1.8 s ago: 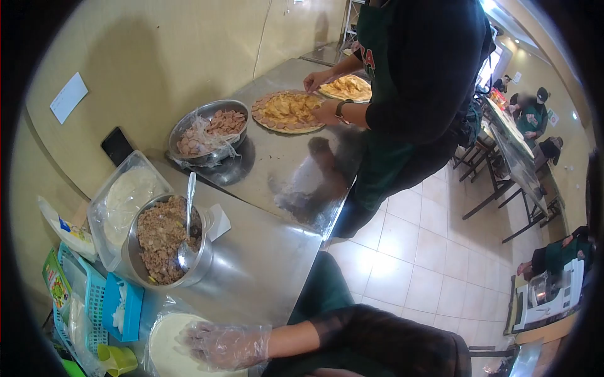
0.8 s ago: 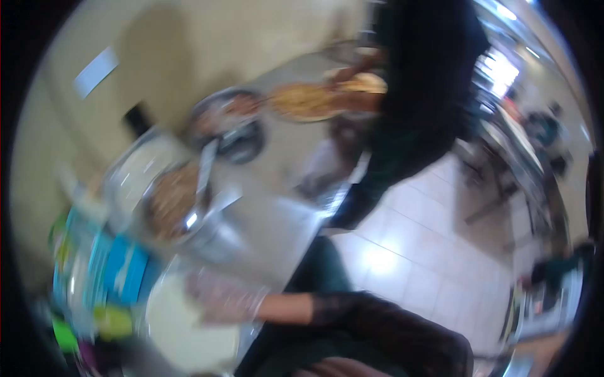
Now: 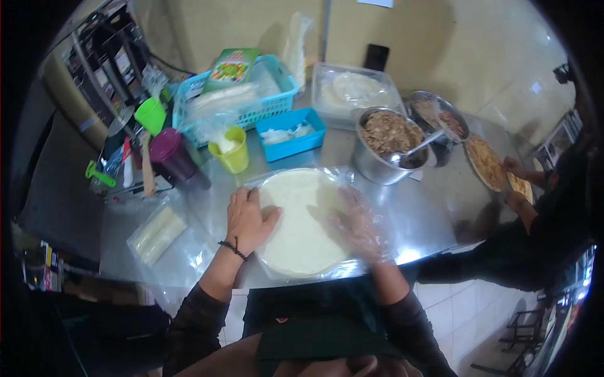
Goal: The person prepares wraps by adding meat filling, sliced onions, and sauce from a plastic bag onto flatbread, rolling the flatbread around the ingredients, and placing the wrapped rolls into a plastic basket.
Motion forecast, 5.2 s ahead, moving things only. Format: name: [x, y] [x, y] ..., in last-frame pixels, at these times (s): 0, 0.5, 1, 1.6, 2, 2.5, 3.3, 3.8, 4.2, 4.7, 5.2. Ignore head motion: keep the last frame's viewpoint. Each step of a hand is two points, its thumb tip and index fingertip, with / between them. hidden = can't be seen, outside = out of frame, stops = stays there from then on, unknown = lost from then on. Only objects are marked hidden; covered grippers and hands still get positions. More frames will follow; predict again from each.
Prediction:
metal serving spoon: [415, 149] [408, 155] [391, 132] [396, 158] [395, 164] [410, 161] [320, 217] [326, 229] [391, 157] [390, 165] [402, 162]
left hand: [276, 211]/[258, 194] [263, 207]/[255, 193] [262, 217]/[254, 202] [261, 215]/[251, 202] [261, 212]/[254, 198] [255, 224]/[247, 213] [272, 245]/[263, 222] [286, 252]/[263, 212] [297, 251]/[279, 202] [289, 245]/[277, 205] [290, 248]/[278, 207]
right hand: [333, 215]/[345, 192] [423, 140]/[423, 137] [409, 141]/[408, 137] [410, 168]/[403, 167] [405, 172]/[401, 168] [413, 167]/[411, 164] [347, 232]/[337, 217] [354, 252]/[343, 232] [423, 195]/[419, 167] [409, 170]/[407, 165] [417, 164]/[415, 164]

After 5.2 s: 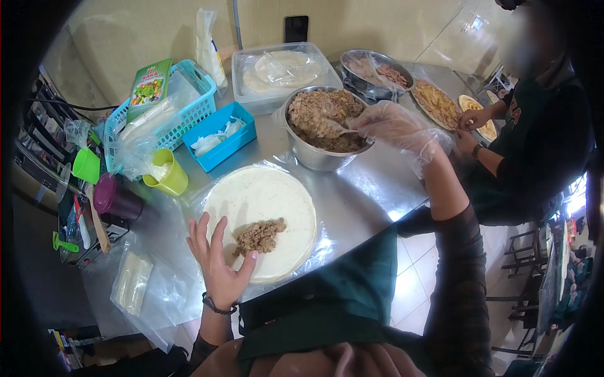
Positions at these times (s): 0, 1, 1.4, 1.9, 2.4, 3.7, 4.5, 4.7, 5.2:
metal serving spoon: [344, 130] [290, 212] [332, 127] [340, 129] stops
portion of meat filling: [259, 237] [259, 237] [259, 237] [253, 237] [244, 244] [236, 247] [259, 232] [253, 234] [243, 242]
left hand: [252, 256]/[224, 220] [258, 259]/[228, 218] [259, 262]/[228, 221] [256, 258]/[226, 222] [240, 265]/[210, 237] [229, 262]/[215, 252] [232, 256]/[227, 255] [231, 259]/[224, 255] [230, 258]/[225, 250]
right hand: [360, 129]/[358, 128] [330, 224]/[311, 213] [340, 133]/[333, 115] [281, 243]/[266, 211] [254, 253]/[243, 228] [246, 254]/[228, 233] [297, 223]/[285, 202] [282, 233]/[268, 205] [265, 244]/[254, 226]

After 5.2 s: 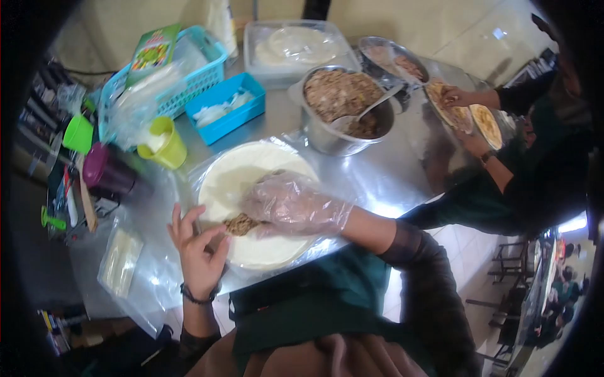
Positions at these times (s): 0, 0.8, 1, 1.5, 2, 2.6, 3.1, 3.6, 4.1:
portion of meat filling: [243, 224] [261, 212] stops
left hand: [228, 241]/[223, 233] [205, 233]/[204, 227] [214, 231]/[211, 219] [203, 232]/[201, 226] [212, 232]/[210, 224] [214, 233]/[210, 224] [215, 233]/[210, 225] [217, 238]/[212, 229] [222, 241]/[216, 231]
right hand: [267, 228]/[256, 208] [334, 84]/[335, 83] [349, 82]/[348, 78] [332, 164]/[326, 156] [298, 196]/[286, 187] [294, 196]/[291, 184] [282, 215]/[271, 190] [196, 98]/[200, 95] [215, 108]/[220, 104]

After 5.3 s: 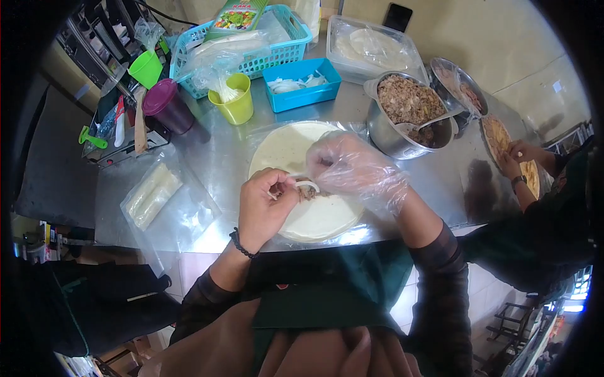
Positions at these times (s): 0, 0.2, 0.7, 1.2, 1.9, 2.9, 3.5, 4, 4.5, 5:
curved onion slice: [307, 184] [299, 179] [303, 179] [293, 180] [293, 180] [293, 180] [293, 180] [293, 180] hidden hidden
curved onion slice: [300, 174] [320, 172] [316, 183] [326, 181] [326, 181] [326, 181] [326, 181] [326, 181] hidden hidden
thick white onion piece: hidden hidden hidden hidden [291, 66] [310, 186] [306, 196] stops
plastic piping bag of white sauce: [223, 84] [223, 84] [223, 84] [223, 84] [223, 84] [223, 84] [229, 74] [197, 53] [309, 115] [331, 132]
left hand: [294, 191]/[292, 184] [285, 188]/[283, 186] [290, 185]/[290, 184] [279, 186]/[278, 176] [274, 191]/[275, 183] [261, 190]/[259, 178] [237, 90]/[221, 88] [181, 8]/[200, 18] outside/[313, 4] [341, 9]/[357, 58]
right hand: [318, 176]/[319, 171] [336, 163]/[337, 161] [330, 182]/[331, 176] [306, 60]/[308, 57] [309, 67]/[307, 69] [315, 178]/[316, 171] [239, 109]/[242, 105] [236, 111]/[243, 100] [279, 130]/[269, 96] [301, 163]/[296, 140]

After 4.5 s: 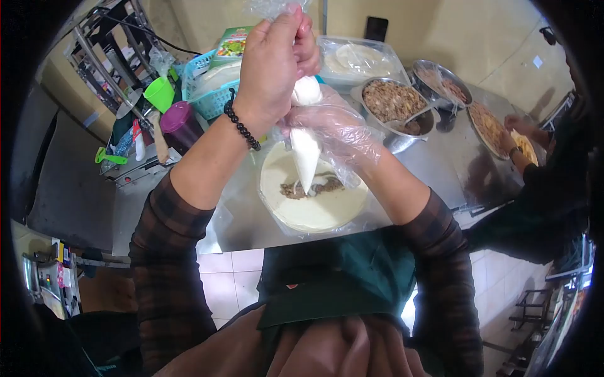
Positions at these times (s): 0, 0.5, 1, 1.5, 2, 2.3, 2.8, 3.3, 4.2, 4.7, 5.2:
plastic piping bag of white sauce: [304, 108] [322, 122] [351, 115] [352, 112] [356, 113] [322, 112] [277, 71] [249, 102] [234, 109] stops
left hand: [291, 5]/[297, 33] [315, 34]/[330, 64] [343, 72]/[352, 89] [345, 59]/[359, 79] [353, 63]/[365, 82] [308, 50]/[321, 69] outside/[256, 1] [250, 102]/[244, 108] [299, 227]/[304, 218] [304, 226]/[303, 215] [306, 213]/[305, 206]
right hand: [284, 124]/[274, 102] [303, 154]/[298, 139] [335, 137]/[335, 115] [331, 133]/[331, 109] [333, 135]/[334, 111] [304, 136]/[305, 112] [297, 135]/[305, 98] [349, 205]/[348, 200] [353, 221]/[341, 210] [324, 231]/[322, 223] [363, 226]/[362, 220]

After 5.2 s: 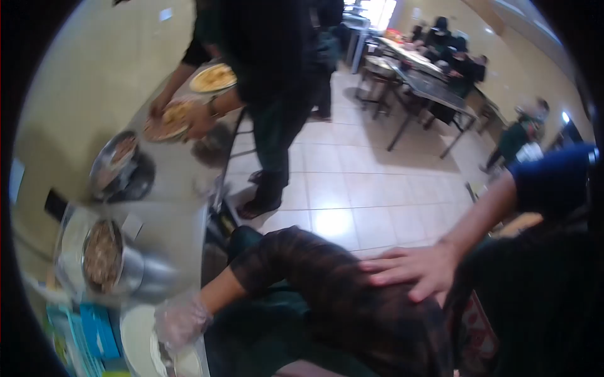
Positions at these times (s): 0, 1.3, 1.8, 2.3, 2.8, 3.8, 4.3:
left hand: outside/[177, 374] outside outside unknown
right hand: [194, 335]/[189, 335] [174, 331]/[163, 338] [94, 362]/[80, 348] unknown

